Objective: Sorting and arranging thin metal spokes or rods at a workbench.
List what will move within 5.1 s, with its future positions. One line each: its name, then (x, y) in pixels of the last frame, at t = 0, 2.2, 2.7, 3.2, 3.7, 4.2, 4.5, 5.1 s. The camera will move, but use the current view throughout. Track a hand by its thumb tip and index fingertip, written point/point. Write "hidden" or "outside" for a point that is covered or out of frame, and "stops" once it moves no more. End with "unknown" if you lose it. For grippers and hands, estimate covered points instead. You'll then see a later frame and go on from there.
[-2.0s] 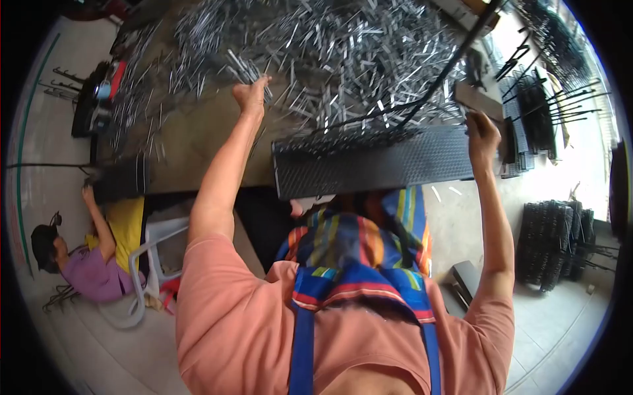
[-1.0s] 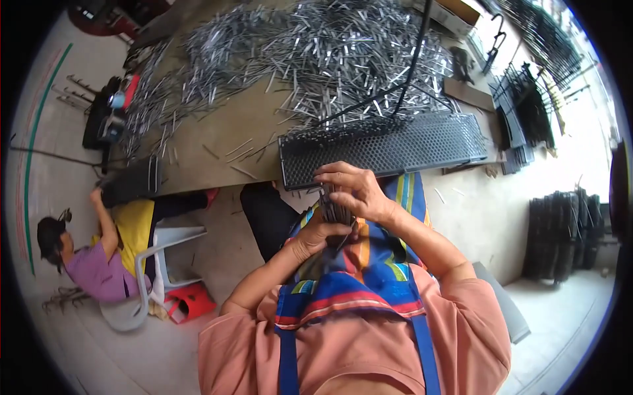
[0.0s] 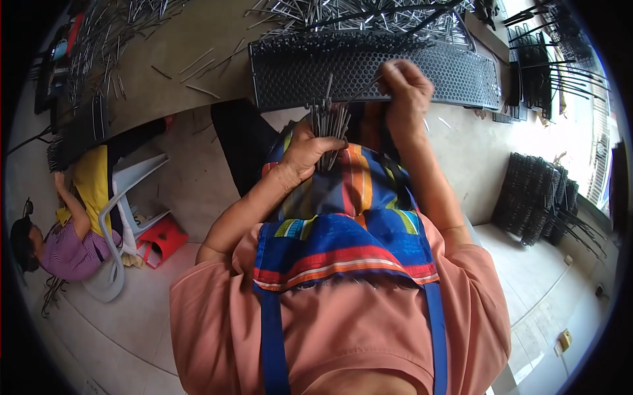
bundle of thin metal rods: (329, 128) (272, 120) (271, 120) (269, 117) (274, 117) (272, 116) stops
left hand: (343, 146)/(344, 123) (290, 126)/(288, 117) (288, 123)/(288, 120) (290, 122)/(288, 110) (292, 125)/(291, 118) (291, 122)/(292, 119) (292, 122)/(292, 118) (287, 117)/(293, 114)
right hand: (386, 64)/(382, 70) (272, 78)/(267, 69) (257, 52)/(258, 46) (285, 97)/(291, 96) (289, 46)/(288, 41) (285, 67)/(282, 59) (274, 51)/(275, 43) (277, 58)/(279, 51)

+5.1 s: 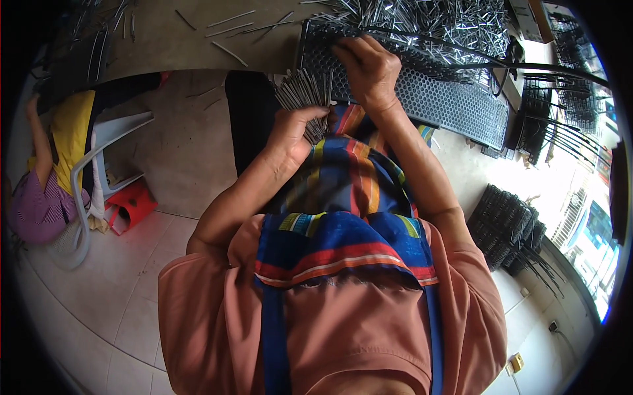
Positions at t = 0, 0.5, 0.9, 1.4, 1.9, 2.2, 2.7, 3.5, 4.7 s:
left hand: (323, 108)/(328, 107) (329, 108)/(332, 100) (340, 117)/(338, 101) (332, 109)/(331, 100) (327, 112)/(328, 108) (331, 116)/(332, 112) (329, 116)/(331, 110) (325, 114)/(327, 105) (319, 107)/(322, 107)
right hand: (340, 47)/(343, 41) (343, 66)/(350, 63) (343, 85)/(345, 86) (348, 80)/(347, 75) (364, 43)/(365, 38) (361, 37)/(361, 32) (355, 40)/(357, 33) (350, 39)/(355, 35) (335, 45)/(337, 38)

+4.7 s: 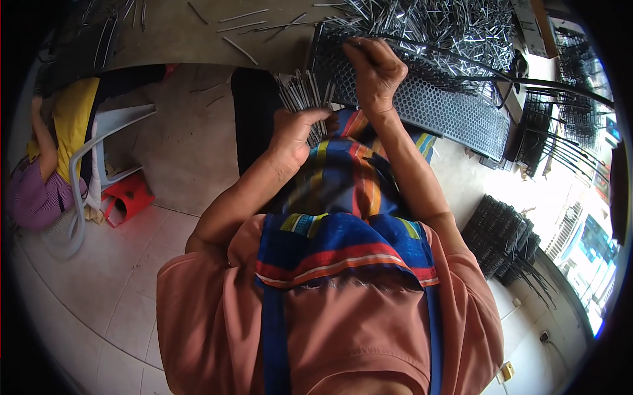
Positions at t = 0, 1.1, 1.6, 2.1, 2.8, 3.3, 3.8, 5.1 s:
bundle of thin metal rods: (308, 100) (308, 101) (318, 102) (320, 103) (315, 102) (325, 102) stops
left hand: (327, 110)/(330, 110) (331, 112)/(332, 103) (336, 112)/(338, 111) (339, 115)/(343, 114) (335, 109)/(341, 108) (346, 114)/(348, 106) (336, 117)/(340, 115) (343, 120)/(345, 116)
right hand: (348, 50)/(350, 43) (368, 50)/(371, 46) (357, 57)/(359, 52) (351, 48)/(355, 42) (350, 47)/(346, 32) (355, 81)/(354, 81) (382, 49)/(383, 45) (381, 70)/(382, 67)

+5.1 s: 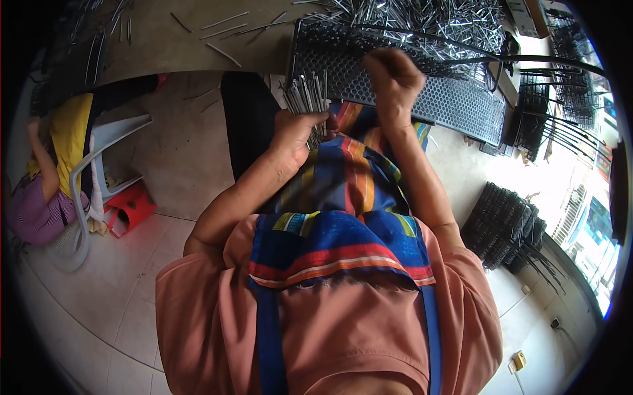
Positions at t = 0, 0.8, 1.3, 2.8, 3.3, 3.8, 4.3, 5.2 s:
bundle of thin metal rods: (309, 102) (313, 106) (296, 104) (286, 110) (282, 105) (288, 100) (291, 101) (298, 102)
left hand: (329, 115)/(331, 111) (334, 122)/(337, 112) (318, 112)/(320, 107) (309, 117)/(310, 108) (304, 110)/(307, 105) (311, 110)/(314, 104) (317, 110)/(318, 104) (317, 115)/(321, 109)
right hand: (362, 61)/(363, 57) (339, 92)/(341, 92) (331, 42)/(335, 38) (313, 67)/(317, 59) (331, 34)/(334, 30) (306, 50)/(306, 43) (338, 62)/(340, 62) (334, 47)/(336, 42)

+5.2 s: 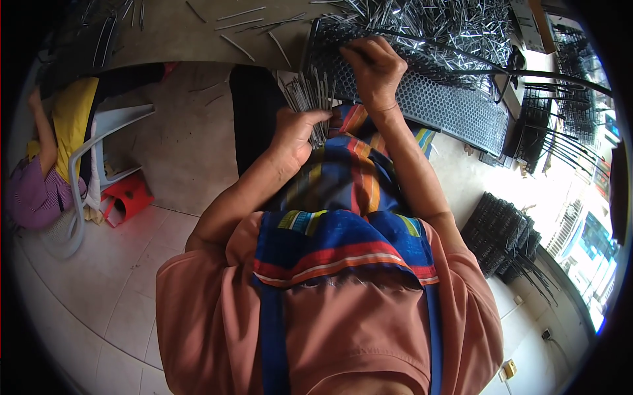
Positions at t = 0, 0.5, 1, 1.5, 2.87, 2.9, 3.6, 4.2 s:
bundle of thin metal rods: (311, 100) (316, 99) (316, 101) (318, 101) (328, 108) (328, 109) (346, 107) (333, 119)
left hand: (329, 114)/(333, 108) (335, 109)/(338, 102) (335, 113)/(339, 110) (337, 110)/(341, 109) (347, 117)/(351, 113) (348, 116)/(352, 113) (363, 112)/(366, 108) (348, 134)/(356, 126)
right hand: (351, 48)/(353, 43) (339, 81)/(342, 80) (373, 51)/(376, 47) (358, 52)/(361, 46) (380, 54)/(384, 49) (377, 55)/(381, 50) (358, 101)/(362, 104) (396, 58)/(400, 55)

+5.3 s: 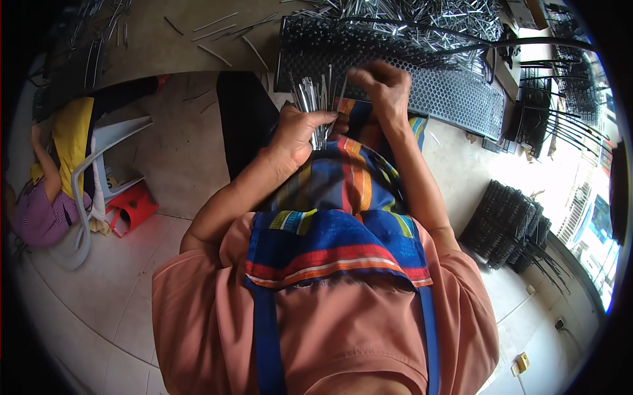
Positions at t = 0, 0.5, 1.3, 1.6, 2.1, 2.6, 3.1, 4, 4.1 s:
bundle of thin metal rods: (315, 104) (316, 109) (312, 115) (311, 118) (305, 118) (296, 125) (285, 116) (306, 124) (299, 121)
left hand: (335, 115)/(339, 107) (335, 116)/(337, 110) (330, 124)/(335, 123) (326, 130)/(332, 127) (325, 131)/(331, 120) (314, 136)/(319, 125) (304, 122)/(307, 112) (323, 136)/(326, 126) (317, 132)/(320, 123)
right hand: (354, 73)/(356, 75) (390, 54)/(393, 52) (370, 49)/(373, 41) (367, 51)/(370, 43) (378, 52)/(377, 41) (320, 72)/(313, 55) (305, 39)/(305, 34) (308, 46)/(309, 39) (307, 37)/(308, 34)

